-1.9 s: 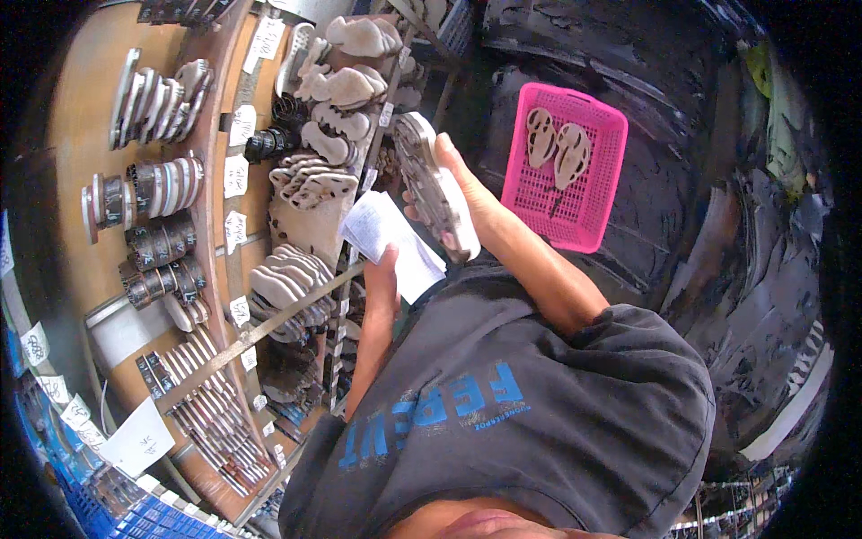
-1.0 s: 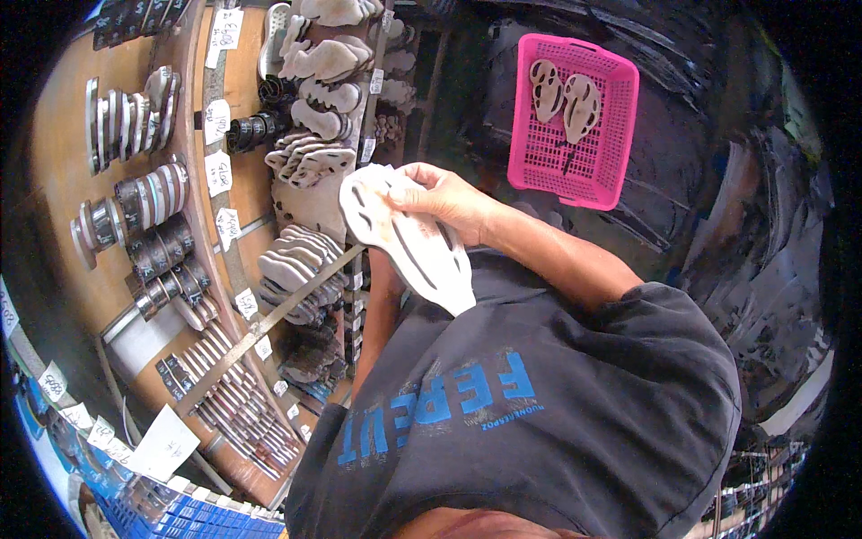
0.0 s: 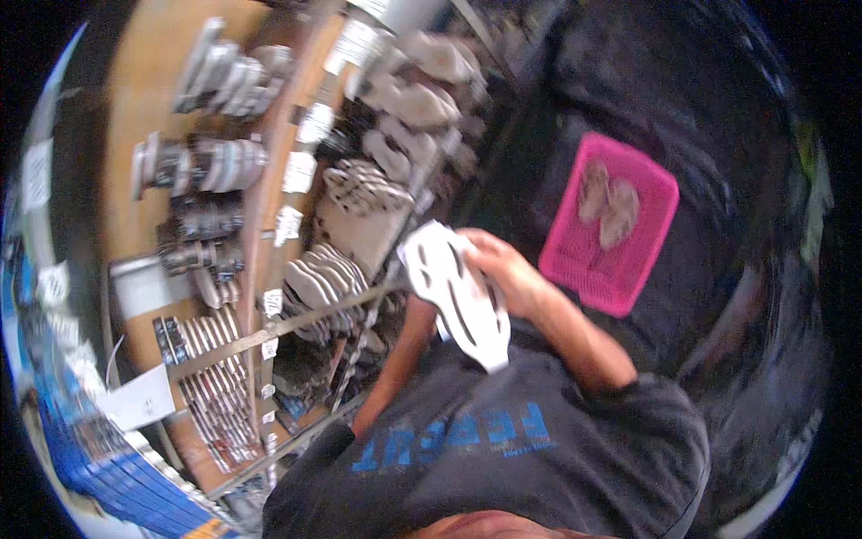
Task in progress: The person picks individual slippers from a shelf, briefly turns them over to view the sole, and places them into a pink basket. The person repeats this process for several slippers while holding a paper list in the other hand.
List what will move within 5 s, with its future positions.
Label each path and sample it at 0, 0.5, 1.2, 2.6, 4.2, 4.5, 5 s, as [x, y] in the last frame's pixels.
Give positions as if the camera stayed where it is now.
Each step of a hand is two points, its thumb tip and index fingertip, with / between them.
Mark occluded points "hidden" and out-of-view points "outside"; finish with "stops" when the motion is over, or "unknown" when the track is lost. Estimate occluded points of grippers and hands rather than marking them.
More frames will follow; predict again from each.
white paper list: [408, 248] [442, 269] [412, 262] [415, 276] [416, 271] [413, 281] [415, 279]
white slotted slipper sole: [455, 294] [373, 86] hidden hidden hidden [249, 39] [264, 27]
left hand: [440, 272]/[442, 260] [442, 275]/[447, 269] [403, 262]/[420, 266] [409, 277]/[417, 284] [410, 272]/[422, 277] [410, 283]/[420, 287] [412, 279]/[419, 278]
right hand: [461, 252]/[449, 242] [415, 43]/[411, 21] [261, 15]/[249, 6] outside [254, 38]/[264, 23] [274, 45]/[275, 32] [288, 39]/[304, 20]

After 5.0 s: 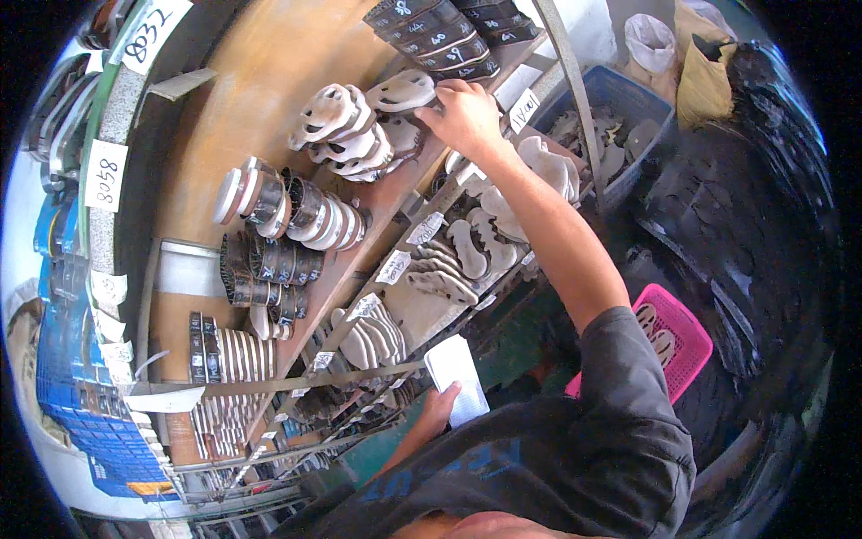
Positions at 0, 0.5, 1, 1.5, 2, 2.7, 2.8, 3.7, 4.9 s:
white paper list: [457, 379] [464, 385] [482, 364] [497, 345] [501, 335] [487, 337] [494, 337] [502, 326] [489, 327]
white slotted slipper sole: [321, 115] [321, 115] [321, 115] [321, 115] [321, 115] [321, 115] [321, 115] [321, 115] [296, 132]
left hand: [455, 380]/[460, 377] [464, 389]/[464, 396] [483, 366]/[484, 384] [498, 355]/[500, 361] [497, 340]/[498, 351] [485, 338]/[487, 357] [490, 341]/[492, 356] [500, 328]/[504, 347] [486, 332]/[487, 347]
right hand: [421, 113]/[442, 97] [427, 117]/[442, 97] [433, 109]/[444, 88] [436, 124]/[456, 102] [432, 103]/[449, 83] [441, 120]/[453, 102] [441, 119]/[453, 101] [346, 137]/[343, 64] [372, 166]/[315, 106]

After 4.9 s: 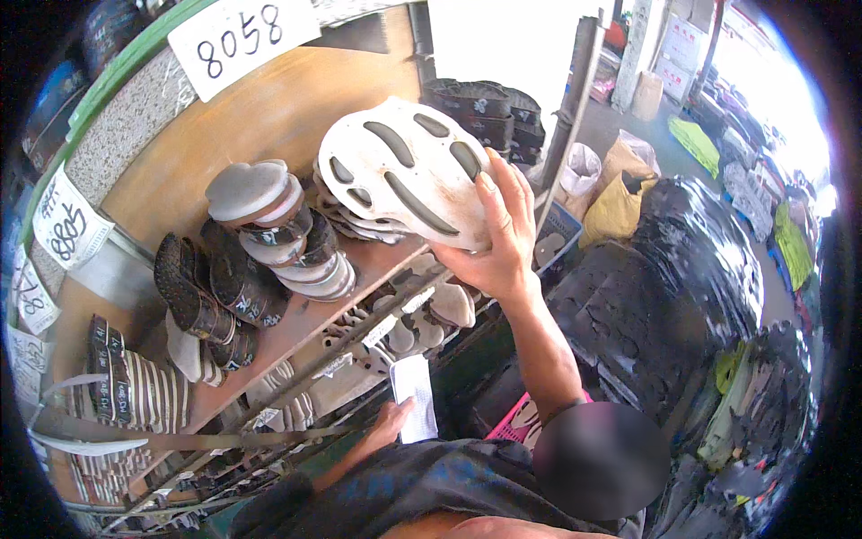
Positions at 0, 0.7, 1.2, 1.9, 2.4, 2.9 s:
white paper list: [414, 398] [408, 420] [408, 423] [405, 411] [409, 402] [407, 401]
white slotted slipper sole: [408, 172] [507, 255] [514, 185] [443, 168] [439, 159] [428, 148]
left hand: [413, 402]/[409, 416] [405, 425]/[404, 439] [406, 426]/[407, 438] [402, 416]/[403, 424] [408, 403]/[409, 414] [404, 405]/[406, 415]
right hand: [439, 234]/[476, 171] [483, 319]/[597, 255] [508, 234]/[550, 191] [447, 205]/[466, 163] [441, 189]/[450, 155] [385, 198]/[404, 138]

